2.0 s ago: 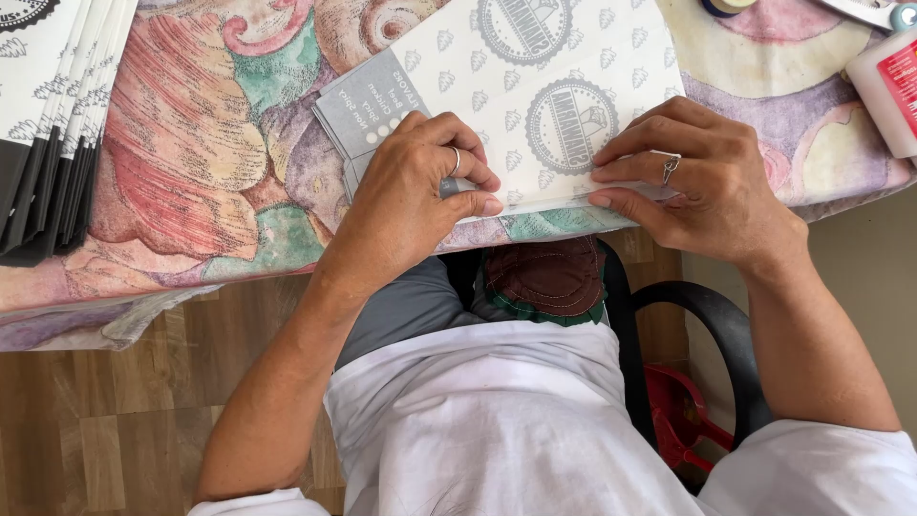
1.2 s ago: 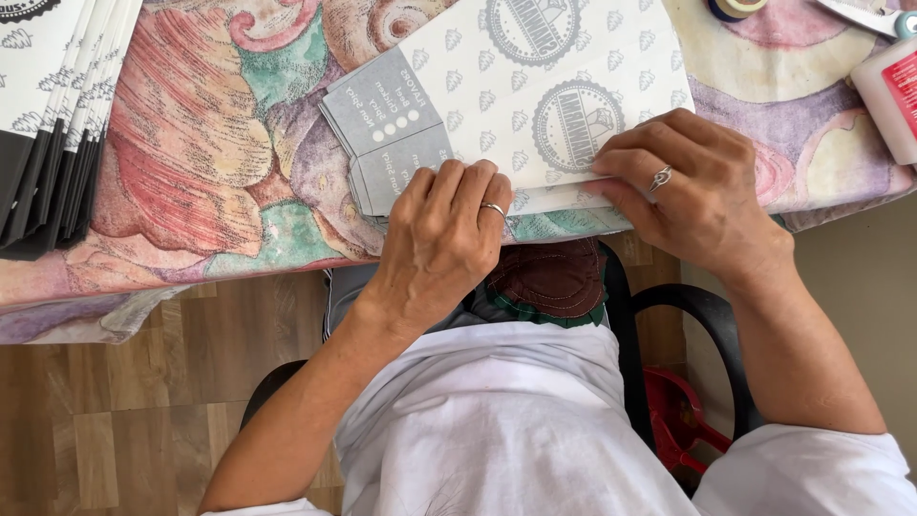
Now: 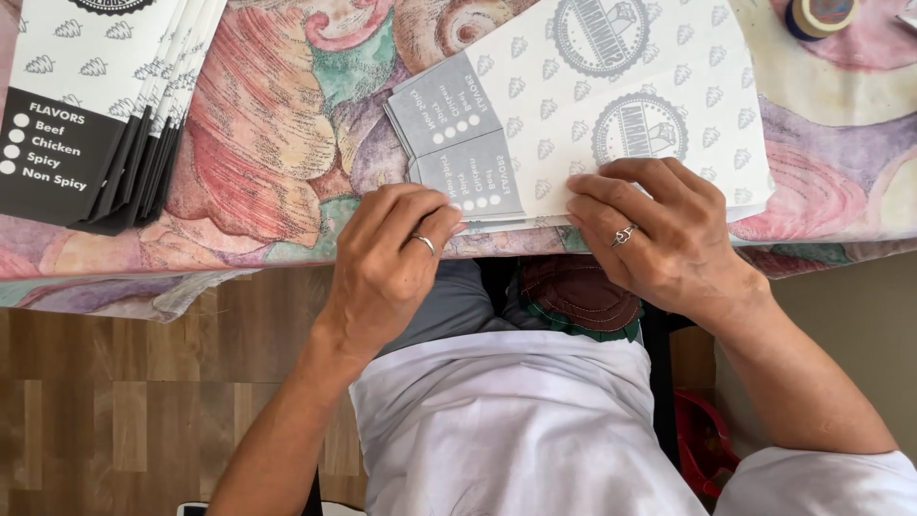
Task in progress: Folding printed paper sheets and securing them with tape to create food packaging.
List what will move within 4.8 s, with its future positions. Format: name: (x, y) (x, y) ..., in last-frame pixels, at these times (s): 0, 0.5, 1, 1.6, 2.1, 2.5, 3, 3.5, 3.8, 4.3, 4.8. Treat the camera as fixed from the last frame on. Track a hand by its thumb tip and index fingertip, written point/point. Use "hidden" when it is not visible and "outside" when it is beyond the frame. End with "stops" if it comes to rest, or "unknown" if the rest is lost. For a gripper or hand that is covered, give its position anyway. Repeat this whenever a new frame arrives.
printed shawarma wrapper sheet: (587, 118) (582, 109) (586, 102) (588, 93) (591, 99) (597, 103) (591, 109) (602, 108) stops
left hand: (449, 204)/(449, 216) (450, 207)/(449, 204) (451, 197)/(441, 209) (458, 190)/(438, 203) (493, 209)/(474, 223) (519, 253)/(525, 205) (561, 289)/(562, 194) (500, 223)/(631, 193) (499, 213)/(641, 192) (511, 212)/(651, 189) (508, 208)/(654, 193)
right hand: (572, 197)/(579, 206) (554, 202)/(544, 207) (548, 190)/(546, 194) (536, 182)/(544, 182) (535, 187)/(547, 185) (624, 191)/(626, 185) (612, 189)/(623, 195) (673, 193)/(684, 181) (674, 185)/(682, 181) (714, 187)/(731, 176) (710, 179)/(728, 174)

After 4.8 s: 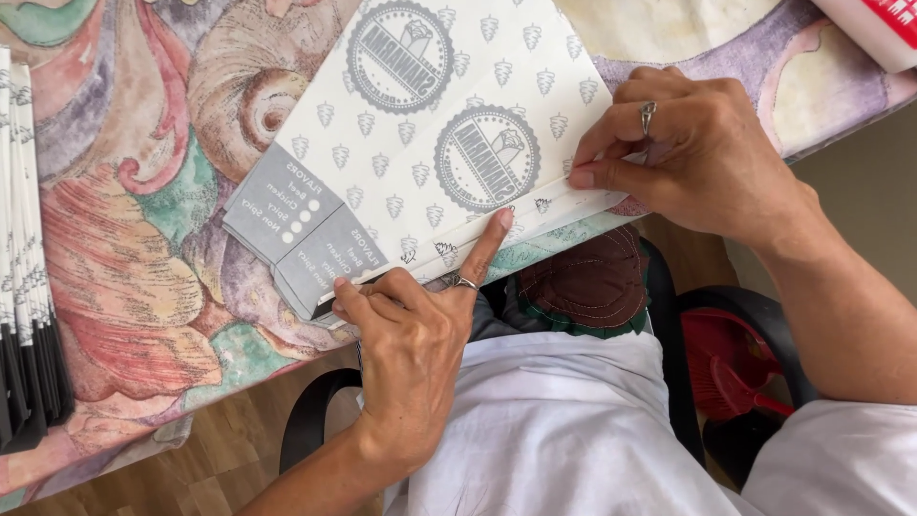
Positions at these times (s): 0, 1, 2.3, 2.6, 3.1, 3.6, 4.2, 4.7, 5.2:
printed shawarma wrapper sheet: (427, 151) (422, 165) (413, 163) (404, 165) (383, 175) (380, 187) (383, 181) (395, 176) (391, 178)
small tape roll: hidden hidden (630, 162) (575, 185) (478, 229) (392, 267) hidden hidden hidden
left hand: (367, 292)/(507, 221) (396, 287)/(508, 218) (398, 283)/(513, 208) (403, 281)/(511, 210) (355, 306)/(388, 270) (400, 301)/(380, 277) (444, 280)/(417, 273) (345, 309)/(321, 303) (345, 301)/(306, 299)
right hand: (569, 174)/(583, 164) (601, 13)/(613, 10) (630, 222)/(630, 174) (589, 231)/(583, 199) (490, 268)/(478, 240) (405, 282)/(369, 255) (463, 267)/(442, 262) (465, 255)/(443, 258) (462, 254)/(444, 258)

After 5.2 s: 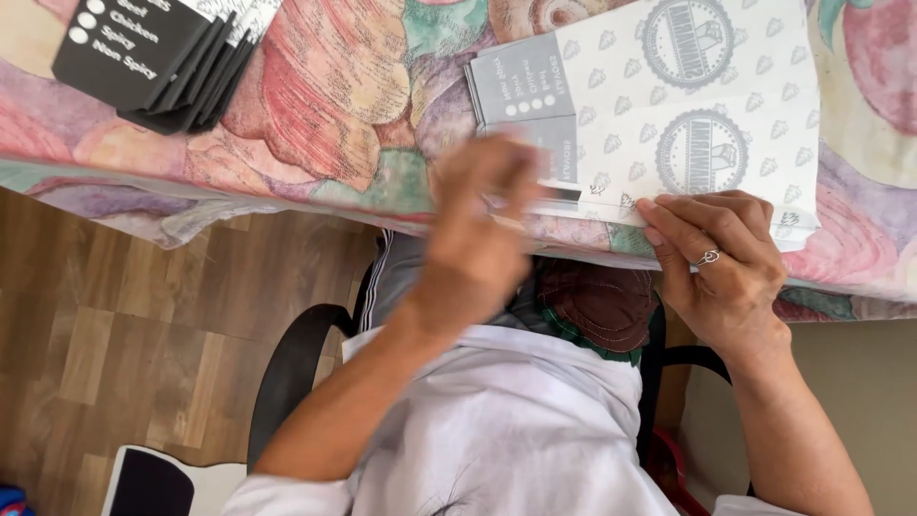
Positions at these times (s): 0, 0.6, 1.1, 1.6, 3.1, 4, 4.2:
printed shawarma wrapper sheet: (656, 118) (657, 116) (660, 117) (660, 111) (624, 111) (651, 123) (659, 124)
left hand: (526, 194)/(546, 162) (452, 153)/(458, 157) (484, 161)/(472, 215) (583, 218)/(571, 200) (606, 228)/(560, 162) (521, 120)/(502, 184) (526, 125)/(505, 186)
right hand: (656, 213)/(646, 206) (654, 209)/(643, 200) (655, 201)/(649, 197) (646, 185)/(660, 202) (662, 36)/(675, 45) (617, 168)/(610, 165) (651, 175)/(647, 178)

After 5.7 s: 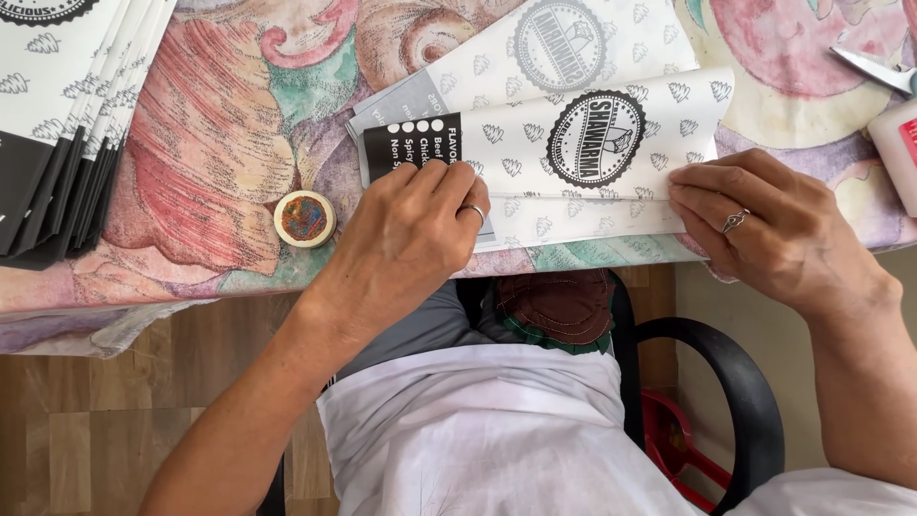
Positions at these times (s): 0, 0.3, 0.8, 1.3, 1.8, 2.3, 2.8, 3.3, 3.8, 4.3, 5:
printed shawarma wrapper sheet: (556, 151) (558, 147) (546, 157) (524, 159) (506, 163) (508, 162) (498, 148) (514, 143) (534, 150) (523, 152) (546, 163)
small tape roll: (304, 219) (304, 219) (304, 219) (304, 219) (475, 137) (371, 143) (536, 103) (661, 70) (372, 154) (588, 95) (717, 105)
left hand: (434, 184)/(457, 215) (483, 179)/(474, 209) (499, 213)/(512, 190) (571, 263)/(531, 185) (519, 258)/(541, 188) (500, 241)/(549, 189) (484, 234)/(545, 180) (497, 234)/(551, 182) (559, 286)/(556, 194) (563, 286)/(555, 189) (561, 284)/(568, 191)
right hand: (676, 203)/(680, 197) (675, 199)/(677, 192) (697, 203)/(656, 198) (481, 188)/(444, 177) (468, 155)/(448, 135) (386, 146)/(352, 141) (551, 122)/(535, 103) (655, 105)/(651, 79) (382, 173)/(352, 155) (595, 131)/(581, 103) (700, 131)/(716, 95)

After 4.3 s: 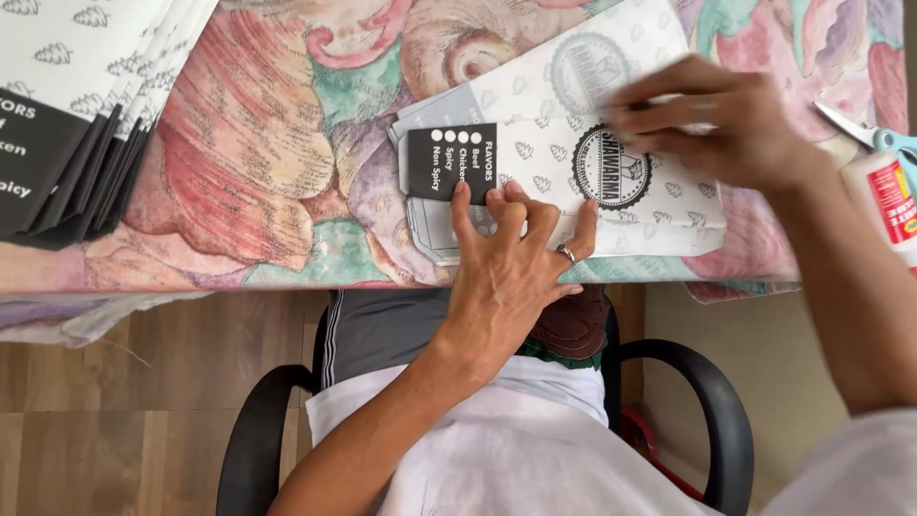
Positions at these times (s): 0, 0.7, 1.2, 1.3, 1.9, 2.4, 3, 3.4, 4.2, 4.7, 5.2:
printed shawarma wrapper sheet: (566, 165) (574, 170) (576, 168) (577, 166) (219, 17) (82, 42) (72, 66) stops
stack of unfolded printed sheets: (552, 89) (552, 89) (552, 89) (552, 89) (552, 89) (552, 89) (552, 89) (579, 155) (566, 154) stops
small tape roll: (616, 118) (735, 141) (730, 209) (756, 201) (773, 191) (787, 198) hidden hidden hidden (825, 195) (825, 195)
left hand: (578, 294)/(588, 201) (576, 292)/(598, 204) (526, 210)/(600, 193) (547, 209)/(590, 200) (173, 93)/outside (152, 117)/outside (359, 205)/(283, 96) (456, 275)/(432, 164) (463, 277)/(428, 154) (464, 280)/(429, 152) (468, 272)/(437, 152)
right hand: (624, 151)/(615, 125) (712, 159)/(731, 129) (717, 224)/(725, 204) (735, 214)/(750, 192) (757, 198)/(777, 170) (763, 211)/(788, 180) (671, 270)/(690, 199) (682, 257)/(723, 173) (705, 187)/(726, 143) (709, 235)/(733, 175) (700, 265)/(716, 226)

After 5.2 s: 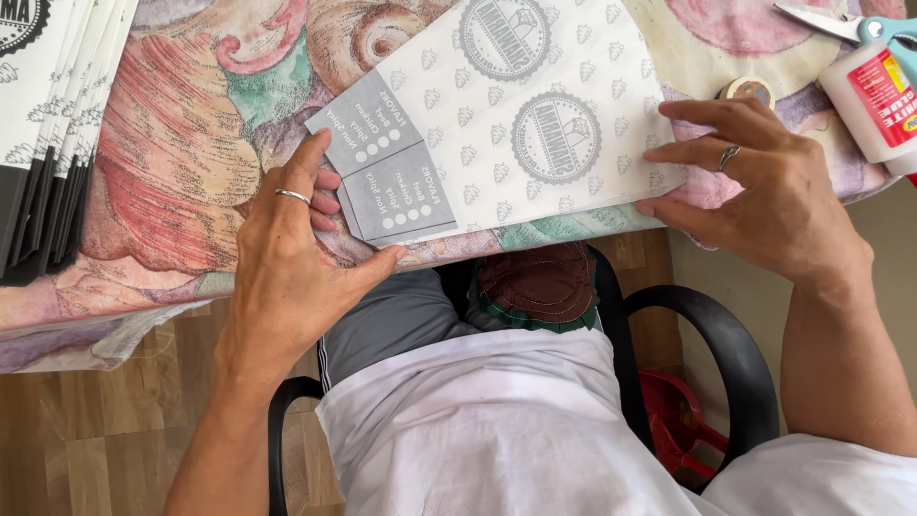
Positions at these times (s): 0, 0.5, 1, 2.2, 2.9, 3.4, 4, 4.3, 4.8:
left hand: (396, 248)/(323, 132) (396, 249)/(324, 135) (397, 252)/(357, 184) (399, 243)/(360, 195) (393, 249)/(321, 137) (395, 254)/(318, 136) (395, 251)/(322, 135) (397, 254)/(313, 130) (397, 251)/(321, 136)
right hand: (646, 205)/(652, 159) (637, 196)/(642, 175) (638, 186)/(634, 172) (632, 189)/(630, 186) (644, 209)/(677, 97) (653, 208)/(683, 118) (651, 203)/(678, 134) (646, 158)/(676, 66) (646, 125)/(659, 53)

